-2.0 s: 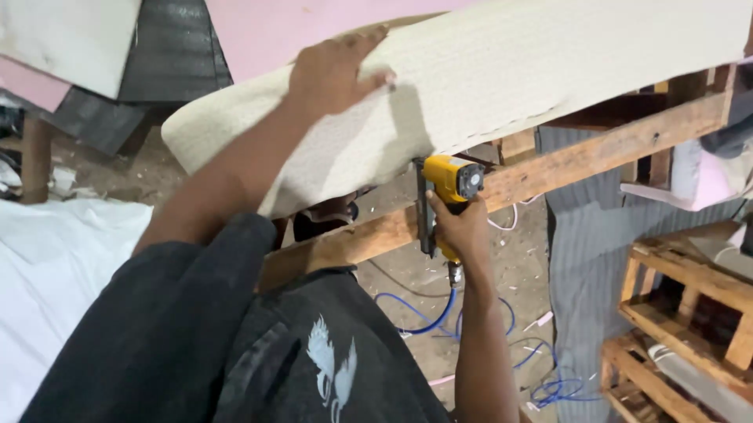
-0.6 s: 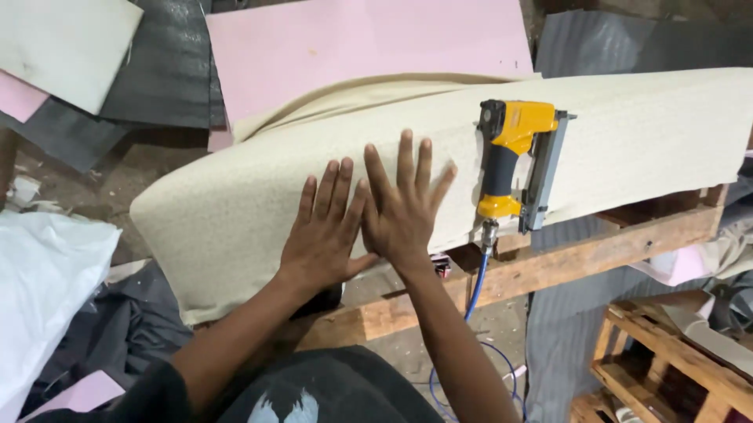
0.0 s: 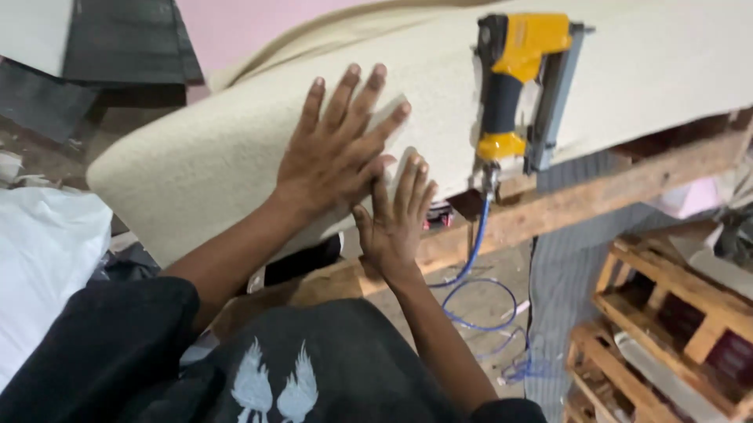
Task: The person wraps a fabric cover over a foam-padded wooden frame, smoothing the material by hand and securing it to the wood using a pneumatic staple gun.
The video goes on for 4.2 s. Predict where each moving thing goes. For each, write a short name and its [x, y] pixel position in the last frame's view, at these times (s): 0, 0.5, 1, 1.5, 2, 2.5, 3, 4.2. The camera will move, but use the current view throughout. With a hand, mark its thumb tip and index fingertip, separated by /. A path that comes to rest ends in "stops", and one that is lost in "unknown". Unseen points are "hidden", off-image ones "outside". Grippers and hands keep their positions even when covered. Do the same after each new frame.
yellow pneumatic staple gun: [521, 85] [513, 66] [445, 212] [413, 243] [409, 244] [399, 255] [444, 230] [411, 217]
cream fabric cover: [412, 106] [408, 101] [398, 102] [394, 109] [399, 102] [402, 110] [420, 104] [424, 78]
left hand: [388, 158]/[398, 109] [395, 173]/[417, 131] [388, 175]/[407, 127] [388, 184]/[406, 127] [381, 192]/[401, 124] [367, 169]/[406, 131] [369, 153]/[387, 104] [373, 170]/[399, 122]
right hand: [354, 203]/[380, 162] [476, 96]/[526, 56] [445, 192]/[446, 202] [405, 227]/[413, 235] [403, 221]/[410, 232] [387, 234]/[398, 236] [424, 183]/[427, 194] [391, 199]/[404, 198]

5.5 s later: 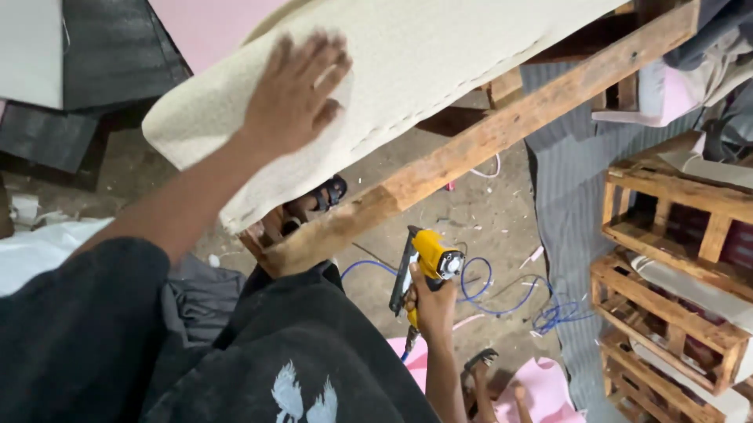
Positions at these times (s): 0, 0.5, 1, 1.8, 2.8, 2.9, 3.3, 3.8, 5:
yellow pneumatic staple gun: [428, 268] [431, 220] [431, 165] [422, 167] [423, 166] [420, 160] [406, 119] [368, 107] [359, 126]
cream fabric cover: [394, 65] [394, 73] [389, 48] [388, 51] [360, 81] [354, 79] [340, 77] [347, 51] [365, 15]
left hand: [345, 119]/[354, 64] [356, 122]/[365, 61] [364, 118]/[354, 54] [357, 121]/[343, 54] [329, 101]/[328, 53] [328, 100]/[329, 53] [319, 94]/[323, 52] [325, 101]/[316, 46] [311, 92]/[322, 32]
right hand: [411, 265]/[412, 275] [413, 231]/[417, 242] [413, 177]/[423, 187] [407, 180]/[422, 175] [404, 168]/[415, 166] [403, 164]/[414, 163] [400, 114]/[397, 132] [353, 106]/[364, 125] [343, 129]/[351, 146]

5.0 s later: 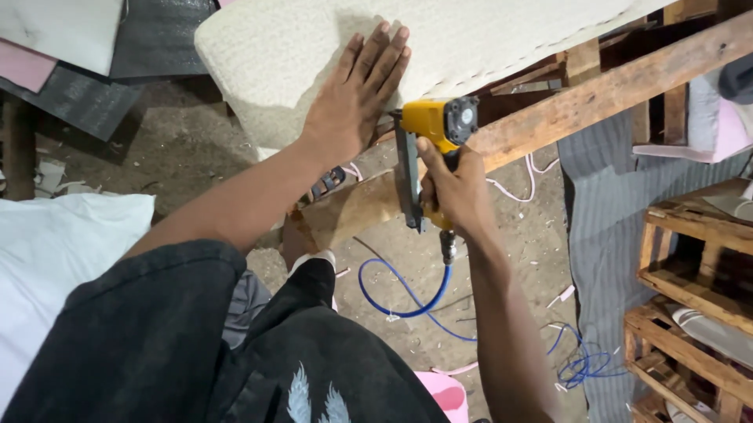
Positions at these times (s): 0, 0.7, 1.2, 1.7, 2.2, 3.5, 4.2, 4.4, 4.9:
yellow pneumatic staple gun: [434, 143] [423, 139] [421, 146] [438, 132] [412, 125] [390, 145] [363, 142] [365, 149] [347, 153]
cream fabric cover: [453, 33] [448, 39] [461, 38] [445, 45] [443, 30] [435, 25] [417, 38] [418, 30] [428, 28]
left hand: [383, 105]/[406, 46] [389, 119]/[405, 45] [380, 118]/[405, 42] [375, 72]/[378, 20] [370, 108]/[378, 43] [322, 89]/[330, 39] [319, 126]/[328, 70] [321, 126]/[331, 70] [311, 123]/[322, 62]
right hand: [419, 145]/[421, 163] [406, 143]/[411, 158] [404, 145]/[411, 165] [414, 132]/[423, 152] [393, 124]/[401, 134] [370, 146]/[381, 163] [341, 146]/[353, 155] [342, 150]/[356, 166] [326, 160]/[339, 173]

